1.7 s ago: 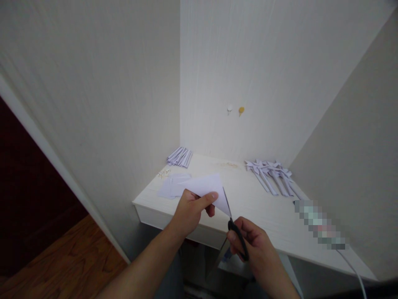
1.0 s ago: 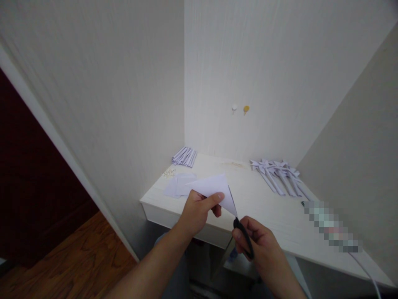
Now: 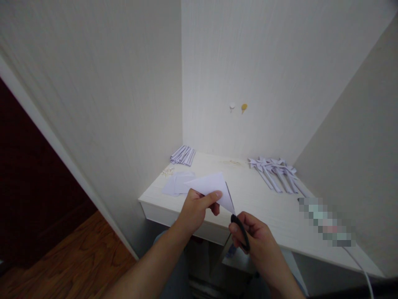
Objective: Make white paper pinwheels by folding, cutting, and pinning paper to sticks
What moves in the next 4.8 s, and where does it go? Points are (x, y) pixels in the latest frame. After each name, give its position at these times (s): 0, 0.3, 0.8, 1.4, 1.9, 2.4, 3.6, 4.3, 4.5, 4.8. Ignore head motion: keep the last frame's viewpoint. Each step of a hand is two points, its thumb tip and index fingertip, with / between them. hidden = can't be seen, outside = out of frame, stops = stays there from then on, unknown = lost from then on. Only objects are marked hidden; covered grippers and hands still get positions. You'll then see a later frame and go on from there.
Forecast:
black-handled scissors: (234, 216) (238, 205) (239, 178) (255, 197) (252, 198) (248, 187) (255, 194) stops
folded white paper square: (213, 185) (206, 184) (192, 188) (191, 189) (198, 191) (208, 187) (222, 183) (235, 185) (238, 186) (241, 186)
left hand: (221, 191)/(217, 204) (215, 189)/(212, 199) (202, 192)/(198, 202) (201, 195)/(197, 206) (208, 193)/(204, 206) (214, 190)/(211, 203) (217, 187)/(216, 198) (224, 197)/(222, 206) stops
right hand: (227, 221)/(237, 234) (230, 204)/(238, 218) (233, 181)/(242, 187) (255, 200)/(260, 204) (253, 201)/(257, 203) (239, 189)/(240, 191) (223, 187)/(222, 195) (246, 189)/(242, 199) (244, 192)/(241, 201) (243, 193)/(241, 203)

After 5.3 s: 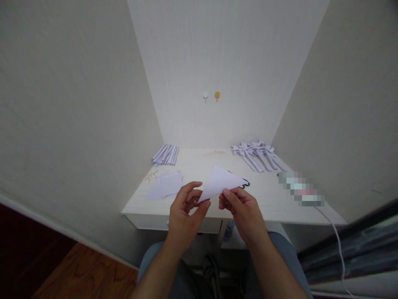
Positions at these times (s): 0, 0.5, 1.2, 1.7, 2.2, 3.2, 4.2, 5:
folded white paper square: (219, 181) (220, 184) (210, 190) (206, 196) (202, 201) (204, 214) (207, 200) (216, 199)
left hand: (209, 202)/(202, 188) (209, 201)/(201, 192) (200, 194)/(201, 201) (192, 190)/(194, 197) (188, 189)/(191, 197) (194, 193)/(194, 197) (201, 196)/(201, 201) (216, 218)/(210, 191)
right hand: (223, 190)/(222, 198) (224, 194)/(223, 198) (217, 201)/(218, 208) (208, 210)/(210, 220) (203, 216)/(206, 225) (213, 209)/(216, 217) (218, 199)/(218, 207) (214, 197)/(219, 203)

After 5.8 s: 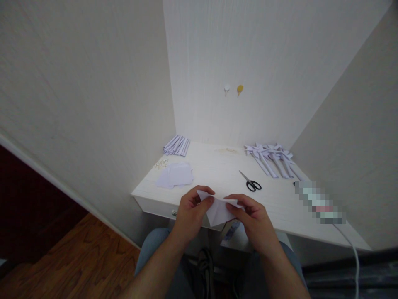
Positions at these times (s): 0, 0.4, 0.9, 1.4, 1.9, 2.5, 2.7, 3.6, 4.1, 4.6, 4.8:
folded white paper square: (218, 208) (219, 208) (226, 203) (223, 209) (217, 211) (231, 201) (232, 200) (228, 205) (221, 210) (214, 205) (219, 197)
left hand: (215, 198)/(213, 196) (209, 193)/(207, 191) (219, 200)/(218, 205) (216, 197)/(218, 202) (215, 194)/(215, 197) (228, 217)/(219, 204) (230, 218)/(224, 212) (215, 207)/(217, 210) (213, 205)/(214, 208) (214, 202)/(215, 198) (208, 202)/(197, 184)
right hand: (227, 206)/(224, 201) (231, 215)/(225, 204) (226, 210)/(222, 202) (236, 204)/(231, 197) (226, 221)/(220, 212) (234, 200)/(236, 200) (235, 200)/(237, 199) (225, 212)/(228, 188) (226, 214)/(221, 209) (220, 211)/(217, 212) (226, 202)/(225, 203)

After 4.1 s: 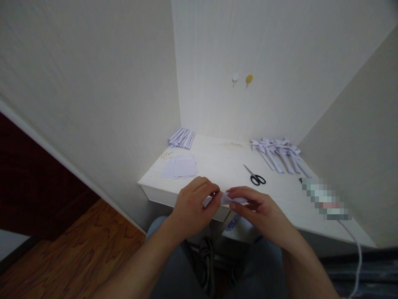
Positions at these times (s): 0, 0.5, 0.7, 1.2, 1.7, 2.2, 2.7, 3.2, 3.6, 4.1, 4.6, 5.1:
folded white paper square: (225, 199) (219, 194) (224, 187) (226, 185) (227, 189) stops
left hand: (218, 194)/(219, 197) (219, 191)/(220, 188) (213, 191)/(202, 174) (218, 194)/(215, 186) (221, 196)/(222, 196) (222, 193)/(220, 196) (223, 194)/(219, 198) (223, 192)/(221, 192) (223, 193)/(222, 191) (223, 192)/(222, 191) (222, 194)/(223, 191) (222, 195)/(227, 190)
right hand: (230, 203)/(226, 198) (224, 200)/(221, 201) (231, 192)/(229, 193) (235, 191)/(232, 191) (235, 196)/(232, 195) (233, 188)/(235, 198) (232, 187)/(232, 192) (230, 186)/(233, 191) (231, 185)/(233, 190) (230, 185)/(233, 190) (231, 185)/(233, 187) (234, 188)/(234, 188)

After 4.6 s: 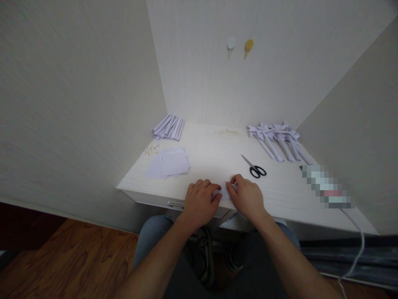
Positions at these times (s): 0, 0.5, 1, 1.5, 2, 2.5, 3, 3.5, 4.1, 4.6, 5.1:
folded white paper square: (224, 191) (227, 191) (230, 191) (230, 193) (232, 195) (232, 197) (237, 200) (234, 191) (232, 162) (229, 162) (228, 162)
left hand: (220, 195)/(220, 190) (220, 197)/(226, 190) (220, 198)/(225, 190) (221, 198)/(225, 190) (222, 202)/(227, 192) (225, 214)/(230, 202) (224, 205)/(230, 203) (215, 203)/(230, 196) (219, 169)/(217, 171) stops
right hand: (229, 182)/(232, 184) (233, 187)/(233, 186) (226, 215)/(224, 200) (237, 214)/(235, 199) (244, 213)/(245, 198) (246, 214)/(249, 198) (247, 208)/(245, 194) (256, 192)/(250, 183) (242, 170)/(243, 171) (238, 172)/(239, 174) (238, 173)/(238, 177)

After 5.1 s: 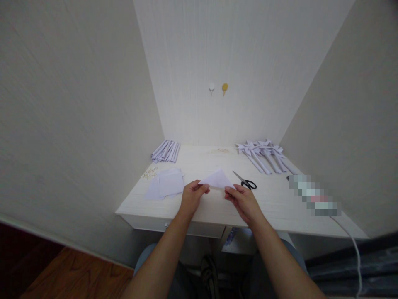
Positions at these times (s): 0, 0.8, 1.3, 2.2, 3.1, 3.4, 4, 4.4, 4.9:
folded white paper square: (217, 179) (216, 182) (218, 186) (219, 196) (220, 195) (220, 195) (220, 192) (221, 191) (212, 196)
left hand: (209, 185)/(207, 189) (208, 183)/(208, 188) (210, 185)/(209, 188) (213, 189)/(214, 189) (215, 191)/(217, 191) (214, 190)/(218, 189) (212, 190)/(214, 187) (211, 189)/(212, 187) (210, 196)/(211, 195)
right hand: (225, 187)/(227, 192) (221, 190)/(223, 194) (227, 185)/(224, 190) (219, 196)/(216, 195) (219, 193)/(219, 193) (220, 191)/(220, 192) (222, 190)/(222, 189) (224, 188)/(225, 188) (215, 195)/(216, 196)

